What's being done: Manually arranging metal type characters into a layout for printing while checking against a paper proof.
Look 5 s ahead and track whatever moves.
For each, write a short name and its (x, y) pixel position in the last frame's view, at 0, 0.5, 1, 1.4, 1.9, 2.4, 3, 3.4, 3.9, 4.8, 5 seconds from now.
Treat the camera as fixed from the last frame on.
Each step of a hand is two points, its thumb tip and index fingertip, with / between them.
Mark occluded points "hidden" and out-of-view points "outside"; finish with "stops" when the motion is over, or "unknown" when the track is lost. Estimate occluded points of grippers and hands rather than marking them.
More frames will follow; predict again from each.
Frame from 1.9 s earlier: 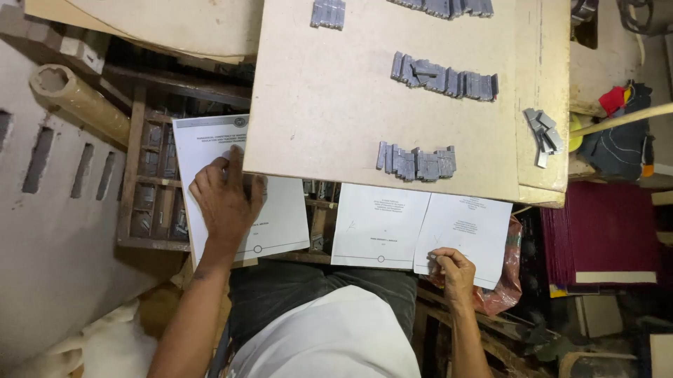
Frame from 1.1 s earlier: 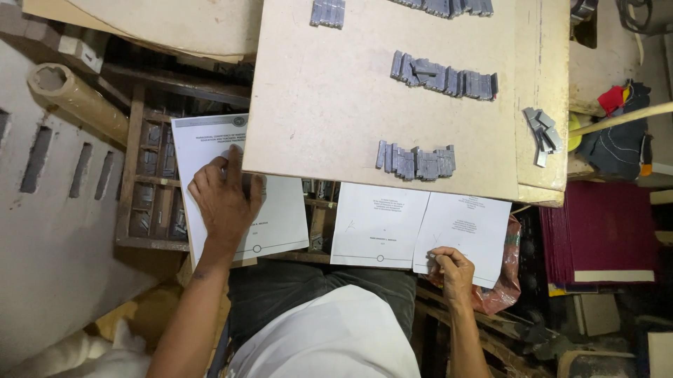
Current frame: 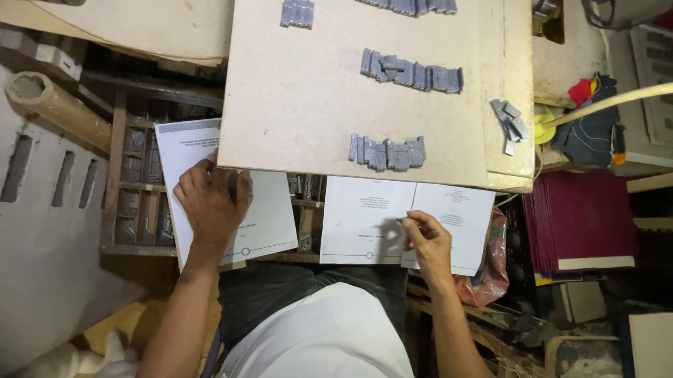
white printed proof sheet: (366, 220) (366, 220) (366, 220) (366, 220) (372, 209) (379, 181) stops
small metal type piece: (401, 219) (375, 240) (371, 248) hidden hidden hidden hidden hidden hidden hidden hidden
left hand: (242, 177)/(222, 156) (357, 247)/(362, 236) (362, 251)/(369, 245) (371, 254)/(378, 239) (333, 241)/(338, 235) (326, 241)/(332, 234) (306, 254)/(312, 244) (308, 254)/(312, 241) (316, 257)/(316, 241) (325, 272)/(328, 246) (327, 267)/(330, 249)
right hand: (405, 223)/(407, 214) (382, 241)/(384, 229) (381, 251)/(377, 237) (380, 246)/(367, 248) (368, 261)/(365, 254) (392, 214)/(389, 210) (360, 253)/(361, 250) (350, 243)/(348, 240) (351, 242)/(348, 239) (367, 242)/(360, 243) (369, 249)/(367, 244)

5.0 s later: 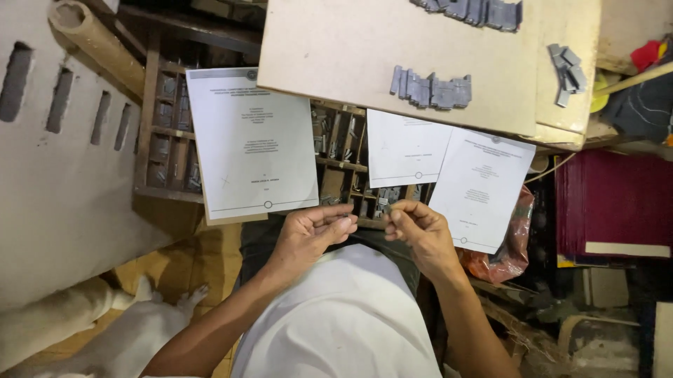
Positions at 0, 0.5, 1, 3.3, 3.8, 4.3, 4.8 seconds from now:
small metal type piece: (388, 211) (384, 216) (366, 215) hidden hidden hidden hidden
left hand: (349, 223)/(352, 208) (372, 228)/(381, 213) (354, 224)/(364, 215) unknown
right hand: (391, 212)/(390, 207) (388, 223)/(385, 222) (372, 213)/(369, 216) (380, 205)/(359, 222) (403, 213)/(362, 227) (361, 234)/(359, 232) (359, 243)/(355, 237)

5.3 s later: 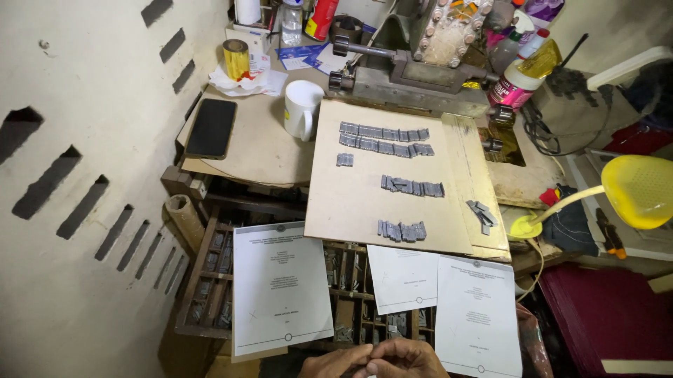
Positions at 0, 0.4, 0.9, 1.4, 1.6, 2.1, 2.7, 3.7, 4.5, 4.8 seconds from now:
grey metal type piece: (401, 184) (401, 184) (405, 179) (399, 254) (394, 294) (384, 294) (377, 288) hidden hidden hidden
left hand: (377, 373)/(374, 342) (363, 363)/(371, 346) (357, 362)/(366, 358) (371, 343)/(369, 310) (379, 330)/(379, 301) (390, 328)/(375, 283) (388, 332)/(370, 273) (367, 346)/(369, 312) (377, 354)/(363, 288) (316, 225)/(320, 189)
right hand: (370, 363)/(363, 364) (426, 274)/(424, 261) (408, 185)/(403, 171) (406, 269)/(400, 255) (403, 303)/(400, 278) (398, 302)/(392, 279) (391, 292)/(383, 277) (408, 197)/(404, 186) (364, 310)/(358, 305) (433, 263)/(436, 254)

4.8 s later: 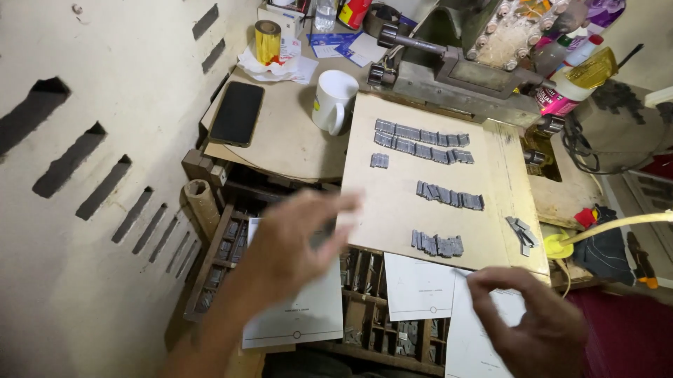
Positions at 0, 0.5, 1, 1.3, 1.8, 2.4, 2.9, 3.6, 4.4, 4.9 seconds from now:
dark metal type piece: (462, 274) (477, 248) (476, 244) stops
left hand: (351, 234)/(360, 195) (351, 163)/(381, 126) (380, 165)/(388, 125) (356, 152)/(379, 126) (359, 161)/(379, 133) (357, 165)/(370, 146) (365, 161)/(376, 141) (360, 155)/(375, 151) (358, 161)/(379, 155) (361, 159)/(382, 143)
right hand: (473, 286)/(477, 276) (486, 254)/(489, 250) (483, 251)/(486, 247) (480, 249)/(481, 246) (479, 251)/(480, 248) (480, 252)/(481, 247) (479, 251)/(481, 247) (480, 254)/(484, 247) stops

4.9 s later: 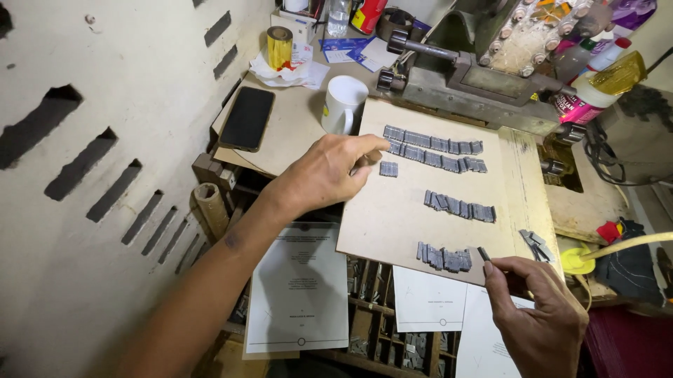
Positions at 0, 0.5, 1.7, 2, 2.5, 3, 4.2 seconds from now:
left hand: (367, 165)/(388, 148) (361, 166)/(397, 141) (357, 162)/(383, 145) (357, 163)/(381, 145) (232, 290)/(231, 272) (279, 315)/(249, 291) (252, 315)/(256, 295)
right hand: (491, 268)/(492, 263) (487, 269)/(489, 263) (487, 269)/(490, 263) (487, 272)/(490, 264) (500, 351)/(503, 352) outside outside

